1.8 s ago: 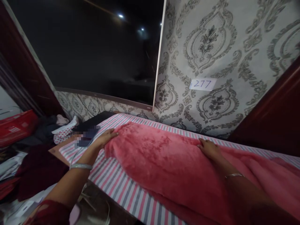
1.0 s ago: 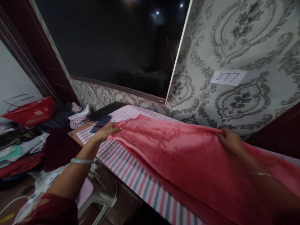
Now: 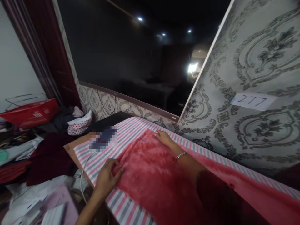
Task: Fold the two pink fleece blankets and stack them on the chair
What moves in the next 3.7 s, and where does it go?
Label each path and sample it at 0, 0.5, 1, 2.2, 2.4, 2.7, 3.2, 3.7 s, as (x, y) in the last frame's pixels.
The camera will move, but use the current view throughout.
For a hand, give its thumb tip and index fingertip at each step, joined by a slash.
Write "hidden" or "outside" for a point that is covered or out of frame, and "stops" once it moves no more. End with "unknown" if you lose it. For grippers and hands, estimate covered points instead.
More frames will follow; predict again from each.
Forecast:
pink fleece blanket: (183, 187) (161, 177) (157, 179) (179, 186) (185, 189) (217, 195) outside outside
left hand: (123, 167)/(120, 167) (112, 158)/(110, 164) (111, 155)/(107, 157) (114, 155)/(112, 157) (114, 155)/(112, 156) (112, 156)/(110, 152) stops
right hand: (155, 134)/(154, 132) (151, 120)/(151, 121) (146, 128)/(146, 128) (168, 136)/(168, 136) (169, 139)/(168, 135) (178, 192)/(172, 179) outside outside

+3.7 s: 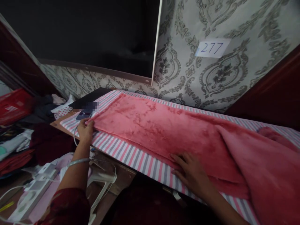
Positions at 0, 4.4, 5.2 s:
pink fleece blanket: (197, 141) (194, 133) (201, 131)
left hand: (93, 122)/(91, 120) (183, 125)/(185, 120) (182, 125)/(183, 118)
right hand: (176, 166)/(171, 156) outside outside

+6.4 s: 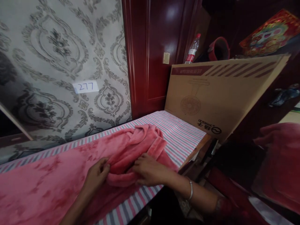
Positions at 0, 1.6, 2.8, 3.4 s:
pink fleece blanket: (84, 175) (79, 172) (104, 166) (88, 169)
left hand: (112, 164)/(111, 164) (107, 177)/(107, 177) (101, 152)/(101, 145) (135, 129)/(140, 128)
right hand: (134, 184)/(133, 176) (136, 132)/(137, 132) (180, 120)/(183, 119) (157, 147)/(157, 128)

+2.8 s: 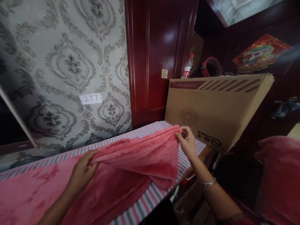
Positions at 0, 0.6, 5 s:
pink fleece blanket: (101, 175) (86, 177) (129, 156)
left hand: (99, 161)/(100, 154) (132, 140)/(137, 138) unknown
right hand: (175, 132)/(179, 131) (152, 158)/(153, 139) (192, 135)/(194, 136)

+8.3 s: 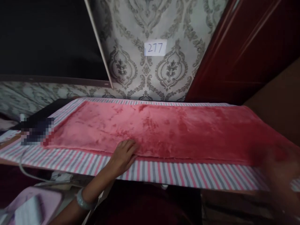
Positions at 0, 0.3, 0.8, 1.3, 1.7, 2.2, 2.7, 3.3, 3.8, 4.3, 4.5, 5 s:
pink fleece blanket: (162, 133) (161, 133) (149, 130) (153, 133) (152, 132) (151, 132) (150, 130) (155, 126) (159, 126) (162, 123) (166, 122) (165, 122)
left hand: (136, 153)/(140, 147) (123, 152)/(128, 148) (123, 147)/(125, 147) (127, 133)/(128, 125) (128, 102)/(128, 102) (122, 102)/(119, 105) (141, 102)/(137, 105) (157, 120)/(159, 113) (158, 122)/(160, 115) (157, 122)/(160, 116) stops

